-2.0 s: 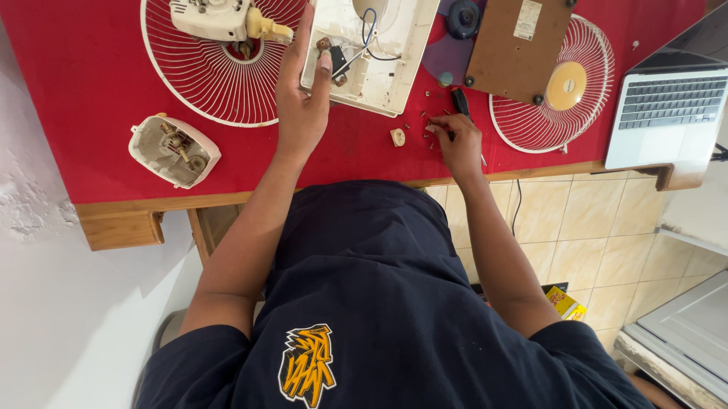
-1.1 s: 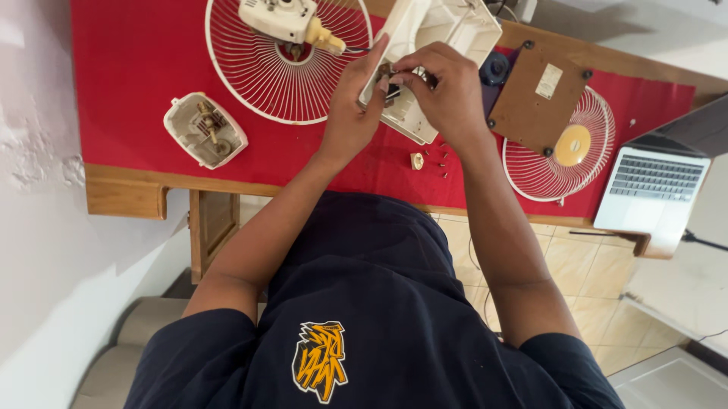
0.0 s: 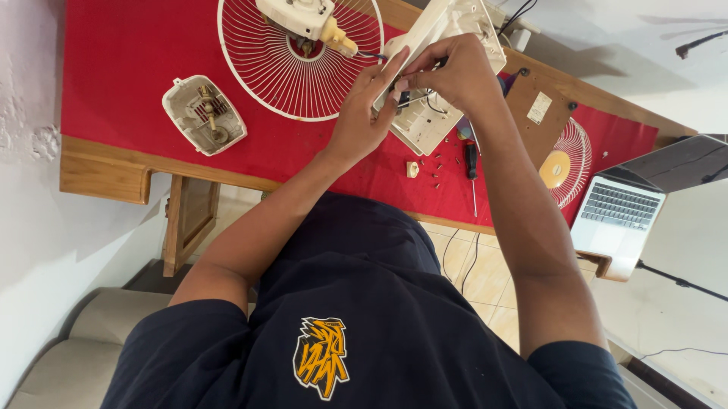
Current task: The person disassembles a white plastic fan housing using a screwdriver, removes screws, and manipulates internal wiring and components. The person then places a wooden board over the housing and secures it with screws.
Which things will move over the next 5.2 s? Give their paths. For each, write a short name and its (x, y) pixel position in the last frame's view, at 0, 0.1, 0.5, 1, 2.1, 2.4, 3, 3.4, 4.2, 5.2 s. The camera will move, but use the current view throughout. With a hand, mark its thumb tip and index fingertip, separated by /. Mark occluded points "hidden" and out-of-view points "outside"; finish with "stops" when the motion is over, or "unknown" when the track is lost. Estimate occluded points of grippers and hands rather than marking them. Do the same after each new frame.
white plastic fan base housing: (441, 74) (442, 72) (442, 71) (441, 66) (441, 75) (439, 82) (435, 70) (429, 70) (427, 97) (401, 69)
screwdriver with black and orange handle: hidden hidden hidden (456, 89) (417, 167) (413, 156) (418, 187) (404, 180) (387, 181) (416, 157)
left hand: (397, 98)/(404, 51) (399, 99)/(407, 53) (400, 99)/(406, 52) (398, 95)/(403, 50) (393, 101)/(392, 76) (391, 107)/(386, 86) (391, 112)/(381, 82) (384, 133)/(387, 101) (378, 128)/(393, 112) (372, 102)/(363, 77)
right hand: (407, 84)/(413, 73) (405, 84)/(414, 74) (410, 87)/(414, 78) (422, 87)/(425, 74) (398, 151)/(402, 135) (391, 144)/(399, 133) (413, 145)/(407, 156) (401, 127)/(383, 135) (380, 130)/(373, 132) (378, 132)/(382, 118)

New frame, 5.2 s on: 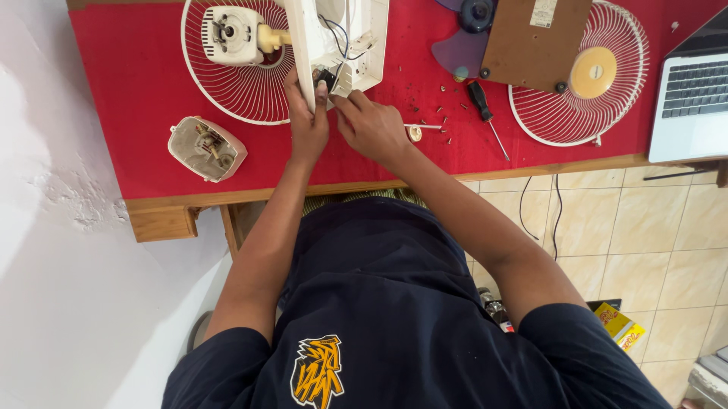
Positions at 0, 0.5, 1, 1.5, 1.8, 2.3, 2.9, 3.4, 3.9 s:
white plastic fan base housing: (339, 40) (340, 35) (339, 33) (347, 37) (365, 33) (380, 89) (374, 68) (346, 43) (312, 36)
screwdriver with black and orange handle: (387, 124) (388, 128) (357, 124) (384, 153) (370, 148) (372, 161) (383, 156) (441, 113) (381, 96)
small metal screw: hidden hidden hidden hidden hidden hidden hidden (396, 100) (339, 91)
left hand: (321, 86)/(308, 64) (323, 86)/(307, 63) (319, 82)/(306, 62) (335, 92)/(315, 57) (342, 104)/(329, 67) (334, 120)/(343, 110) (338, 127)/(339, 99) (338, 96)/(320, 66) (310, 86)/(296, 65)
right hand: (338, 113)/(335, 98) (334, 117)/(331, 102) (337, 116)/(334, 100) (369, 86)/(345, 110) (361, 82)/(345, 106) (364, 86)/(346, 95) (366, 105)/(361, 105) (399, 102)/(402, 96) (344, 96)/(344, 84)

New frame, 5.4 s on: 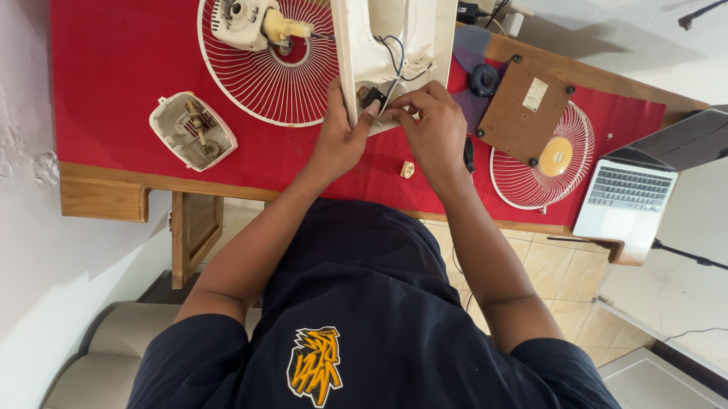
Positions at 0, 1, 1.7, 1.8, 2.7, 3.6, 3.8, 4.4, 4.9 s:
white plastic fan base housing: (395, 55) (371, 47) (377, 52) (376, 51) (379, 51) stops
screwdriver with black and orange handle: hidden (482, 136) (492, 101) (496, 100) (477, 99) (476, 100) (477, 98) (449, 115) (448, 114)
left hand: (374, 107)/(358, 75) (347, 75)/(338, 58) (361, 86)/(346, 61) (362, 84)/(348, 61) (364, 85)/(349, 65) (364, 86)/(350, 67) stops
right hand: (395, 111)/(395, 103) (508, 92)/(526, 110) (486, 95)/(527, 92) (489, 93)/(528, 91) (468, 93)/(503, 90) (465, 93)/(502, 91) (467, 92)/(501, 90) (421, 109)/(454, 93) (436, 115)/(459, 97)

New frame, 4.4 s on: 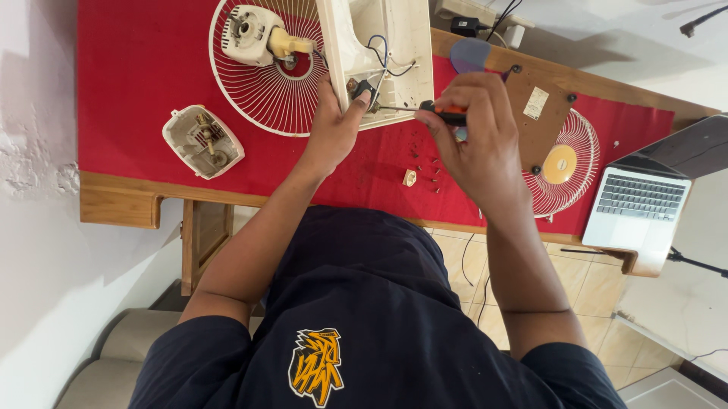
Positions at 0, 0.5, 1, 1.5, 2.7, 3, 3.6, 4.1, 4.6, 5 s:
screwdriver with black and orange handle: (441, 114) (441, 114) (448, 108) (451, 111) (449, 107) (452, 107) (453, 109) stops
right hand: (415, 109)/(444, 92) (430, 115)/(451, 97) (444, 115)/(465, 87) (462, 116)/(473, 91) (450, 97)/(475, 89) (462, 104)/(472, 77) (464, 92)/(476, 87) (459, 97)/(482, 89) (464, 101)/(484, 84) (457, 100)/(470, 91)

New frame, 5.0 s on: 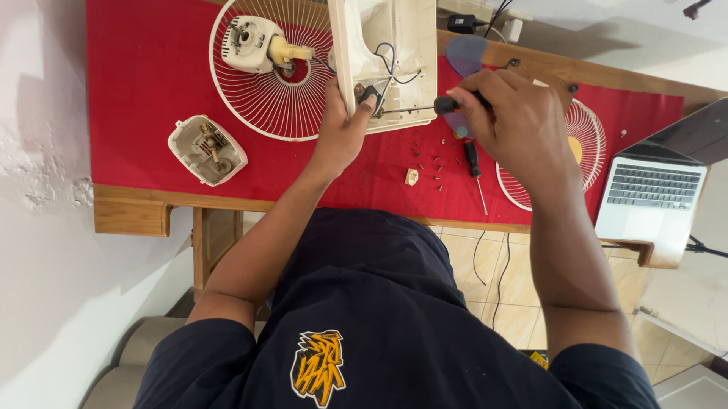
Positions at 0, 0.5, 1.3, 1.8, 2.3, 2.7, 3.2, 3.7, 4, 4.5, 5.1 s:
white plastic fan base housing: (384, 61) (385, 68) (385, 72) stops
right hand: (451, 94)/(463, 84) (460, 98)/(496, 85) (447, 121)/(484, 99) (439, 122)/(481, 101) (443, 121)/(482, 96) (456, 119)/(477, 86) (446, 125)/(476, 83) (445, 100)/(483, 93) (453, 119)/(476, 99) (450, 118)/(479, 112) (452, 93)/(473, 110)

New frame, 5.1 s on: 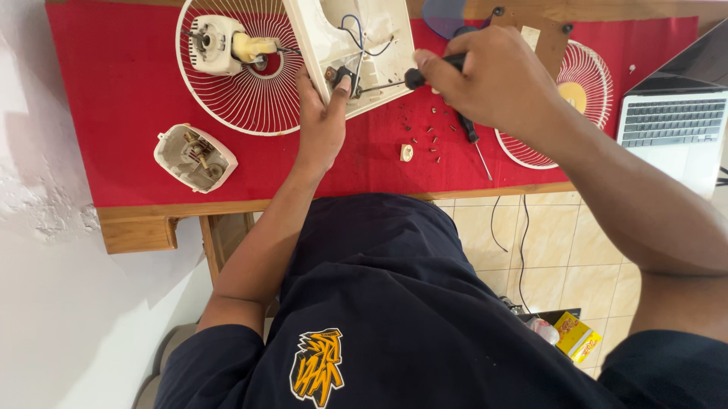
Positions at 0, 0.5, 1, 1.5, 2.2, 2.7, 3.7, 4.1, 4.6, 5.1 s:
white plastic fan base housing: (353, 50) (351, 56) (348, 56) (351, 57) (358, 40) (362, 34) (364, 31) (360, 32) (358, 34) (341, 41)
screwdriver with black and orange handle: (430, 73) (510, 65) (452, 155) (449, 160) (375, 81) (361, 93) (364, 76) (363, 75) (360, 95) (462, 36)
small metal screw: hidden (445, 154) (431, 152) (433, 147) (340, 89) hidden hidden hidden hidden hidden
left hand: (345, 82)/(327, 62) (342, 80)/(321, 61) (337, 82)/(317, 66) (340, 88)/(323, 70) (346, 102)/(328, 72) (349, 106)/(330, 71) (351, 105)/(333, 71) (349, 103)/(331, 72) (348, 104)/(330, 70) (330, 86)/(313, 67)
right hand: (420, 60)/(448, 75) (501, 72)/(525, 59) (431, 152)/(441, 144) (434, 153)/(437, 147) (350, 89)/(344, 77) (349, 93)/(335, 83) (354, 87)/(337, 70) (348, 87)/(337, 68) (353, 93)/(332, 80) (432, 56)/(468, 17)

